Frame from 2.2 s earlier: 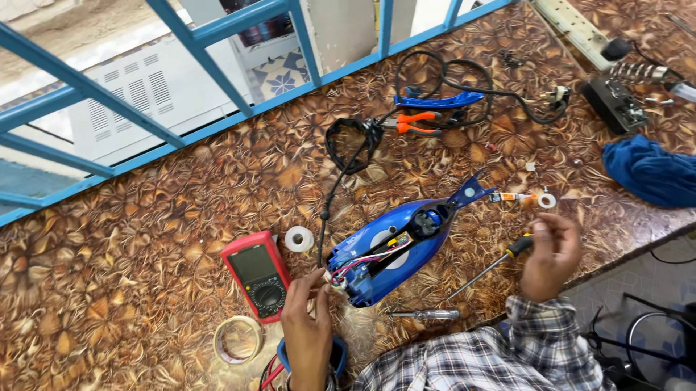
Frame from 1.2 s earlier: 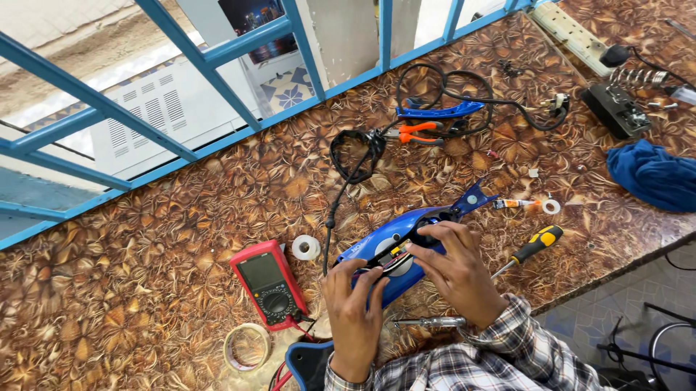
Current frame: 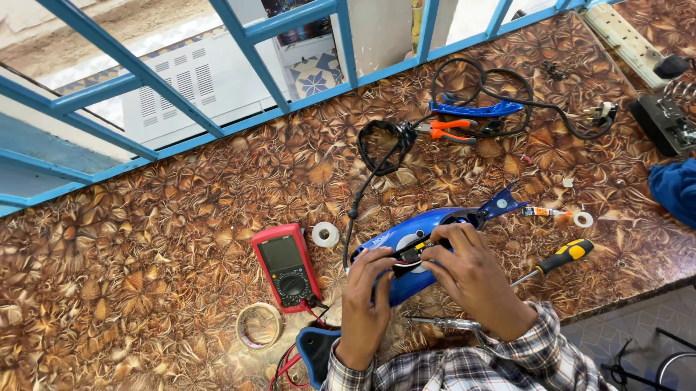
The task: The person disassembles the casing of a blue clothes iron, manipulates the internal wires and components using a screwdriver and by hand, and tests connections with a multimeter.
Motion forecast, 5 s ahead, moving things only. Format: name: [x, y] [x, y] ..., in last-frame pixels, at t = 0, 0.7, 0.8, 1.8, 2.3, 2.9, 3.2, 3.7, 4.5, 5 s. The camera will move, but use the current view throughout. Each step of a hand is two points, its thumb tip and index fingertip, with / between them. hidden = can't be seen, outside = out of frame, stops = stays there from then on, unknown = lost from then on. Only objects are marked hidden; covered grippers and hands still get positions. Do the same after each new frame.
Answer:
black and blue iron handle cover: [476, 110] [476, 110] [476, 110] [476, 110] [476, 110] [476, 110] [471, 108] [489, 114] [535, 108] [521, 120]
black power cord with plug: [483, 79] [483, 79] [483, 79] [483, 79] [483, 79] [483, 79] [483, 79] [488, 77] [474, 111] [461, 73]
left hand: [388, 273]/[398, 265] [381, 271]/[379, 252] [378, 272]/[375, 248] [378, 277]/[378, 278] [383, 283]/[375, 264] [386, 284]/[384, 269] [358, 292]/[355, 277] [367, 285]/[366, 272] [382, 291]/[380, 276] [383, 278]/[383, 262]
right hand: [423, 266]/[424, 259] [420, 268]/[423, 261] [421, 269]/[422, 260] [421, 269]/[422, 256] [449, 270]/[445, 254] [521, 124]/[510, 109] [501, 114]/[495, 103] [514, 126]/[510, 112] [576, 132]/[568, 114] [563, 155]/[563, 117]

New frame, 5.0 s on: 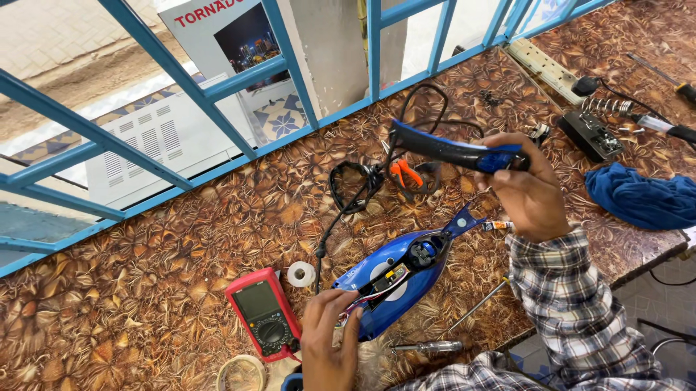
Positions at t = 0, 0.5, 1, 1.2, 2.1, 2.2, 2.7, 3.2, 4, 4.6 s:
black and blue iron handle cover: [457, 152] [403, 209] [384, 223] [373, 222] [374, 254] [376, 256] [383, 276] stops
black power cord with plug: [405, 114] [396, 133] [369, 156] [360, 151] [379, 192] [380, 195] [377, 202] stops
left hand: [359, 311]/[357, 294] [355, 264]/[311, 224] [323, 260]/[320, 236] [322, 262]/[312, 236] [332, 285]/[310, 265] [337, 289]/[308, 261] [351, 313]/[330, 282] [358, 319]/[339, 295] [361, 315]/[343, 292] [362, 315]/[346, 294]
right hand: [498, 178]/[492, 146] [461, 227]/[443, 195] [433, 212]/[421, 194] [425, 209]/[411, 196] [422, 233]/[414, 226] [423, 227]/[412, 230] [422, 241]/[421, 240] [418, 240]/[418, 243] [435, 239]/[420, 236] [430, 242]/[416, 236]

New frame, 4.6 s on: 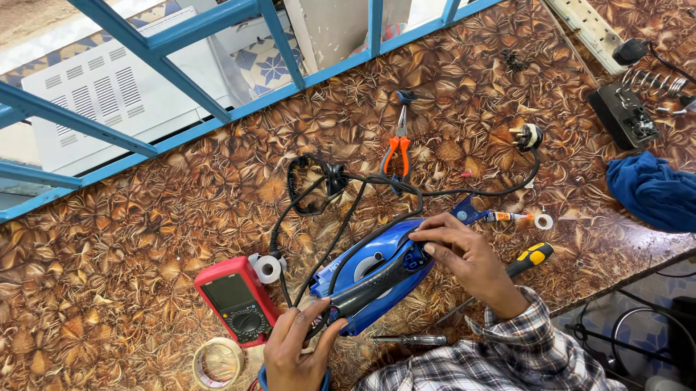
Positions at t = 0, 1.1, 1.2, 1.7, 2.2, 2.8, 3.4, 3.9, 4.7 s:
black and blue iron handle cover: [374, 286] [388, 273] [389, 274] [396, 265] [394, 263] [394, 261] [395, 262] [384, 266] [342, 297]
black power cord with plug: [370, 180] [370, 180] [370, 180] [370, 180] [370, 180] [370, 180] [370, 180] [370, 180] [347, 199]
blue clothes iron body: [373, 274] [373, 274] [373, 274] [376, 266] [376, 266] [376, 263] [376, 261] [376, 258] [353, 279]
left hand: [342, 324]/[326, 300] [370, 309]/[353, 279] [370, 309]/[353, 280] [397, 289]/[376, 259] [395, 297]/[379, 273] [395, 293]/[382, 271] [388, 289]/[380, 261] [406, 297]/[386, 265] [313, 355]/[311, 326]
right hand: [425, 248]/[409, 237] [436, 250]/[409, 235] [436, 250]/[410, 237] [438, 252]/[406, 234] [438, 249]/[405, 236] [420, 271]/[410, 232] [413, 268]/[405, 235] [400, 277]/[386, 250] [407, 289]/[366, 268]

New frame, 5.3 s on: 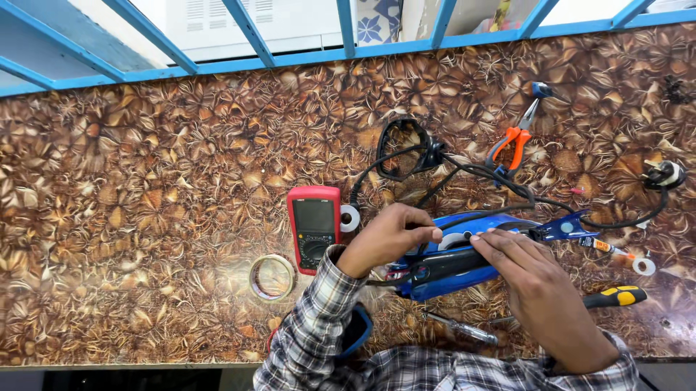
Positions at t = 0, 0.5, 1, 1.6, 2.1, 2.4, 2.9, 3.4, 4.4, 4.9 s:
black and blue iron handle cover: [465, 261] [467, 261] [472, 261] [473, 262] [480, 266] [475, 268] [488, 298] stops
black power cord with plug: [457, 168] [452, 164] [444, 152] [416, 142] [359, 159] [348, 165] [369, 179] [406, 142] [351, 184] [358, 164]
black plastic iron rear housing: [408, 148] [408, 148] [408, 148] [392, 135] [333, 174] [327, 182] [302, 215] [326, 173] [321, 245] [312, 276]
left hand: [444, 234]/[436, 247] [398, 223]/[397, 234] [363, 210]/[372, 200] [379, 229]/[354, 165] [341, 242]/[341, 234] [347, 235]/[348, 218] [447, 304]/[461, 275] [338, 154]/[335, 160] [212, 191]/[238, 207] [199, 241]/[229, 249]
right hand: [511, 276]/[472, 237] [511, 275]/[474, 236] [513, 274]/[477, 236] [513, 276]/[482, 233] [489, 273]/[479, 239] [464, 274]/[458, 246] [443, 267]/[424, 265] [521, 258]/[537, 269] [445, 278]/[435, 276] [474, 247]/[459, 235]

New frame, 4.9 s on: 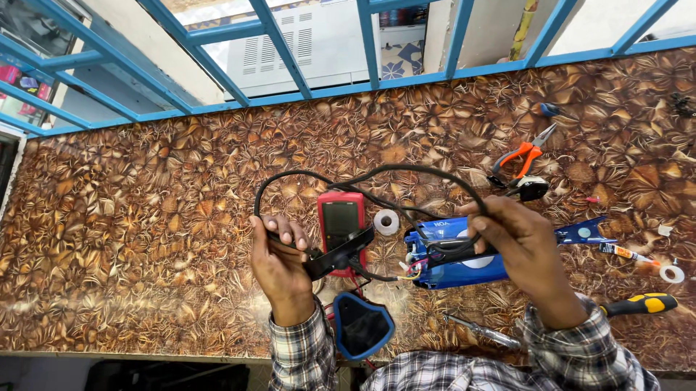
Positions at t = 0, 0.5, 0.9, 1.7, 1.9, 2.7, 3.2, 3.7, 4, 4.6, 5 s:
black power cord with plug: [381, 171] [413, 136] [400, 148] [375, 136] [377, 142] [376, 142] [320, 245] [341, 223] [362, 184] [362, 182] [379, 191]
black plastic iron rear housing: [339, 253] [338, 259] [343, 289] [387, 288] [394, 296] stops
left hand: [250, 220]/[273, 226] [274, 214]/[292, 223] [262, 215]/[285, 225] [268, 218]/[279, 208] [290, 239]/[278, 219] [312, 224]/[318, 212] [307, 195]/[327, 206] [257, 247]/[287, 250] [294, 251]/[315, 242] [333, 226]/[320, 183] [356, 200]/[366, 184]
right hand: [478, 221]/[465, 212] [585, 139]/[560, 132] [573, 167]/[549, 162] [509, 215]/[502, 194] [468, 260]/[469, 242] [452, 242]/[454, 226] [461, 217]/[446, 208] [478, 179]/[477, 183] [543, 82]/[531, 89] [495, 146]/[461, 135] [498, 79]/[491, 65]

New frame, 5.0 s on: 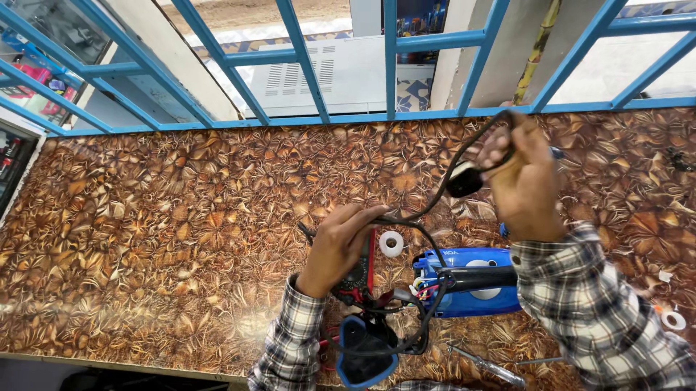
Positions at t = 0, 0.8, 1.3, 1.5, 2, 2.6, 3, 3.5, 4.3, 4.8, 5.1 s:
black power cord with plug: [397, 220] [403, 216] [393, 205] [393, 206] [401, 207] [395, 216] [400, 197] [395, 189] [414, 205] [417, 194] [416, 193]
left hand: [373, 227]/[384, 212] [393, 218]/[407, 217] [382, 210]/[395, 207] [378, 216]/[389, 217] [365, 222]/[368, 211] [359, 238]/[360, 233] [362, 204]/[367, 199] [340, 182]/[349, 190] [377, 218]/[379, 211] [383, 262]/[402, 259] [389, 258]/[397, 255]
right hand: [515, 129]/[509, 117] [414, 220]/[407, 245] [394, 275]/[407, 240] [412, 285]/[418, 285] unknown

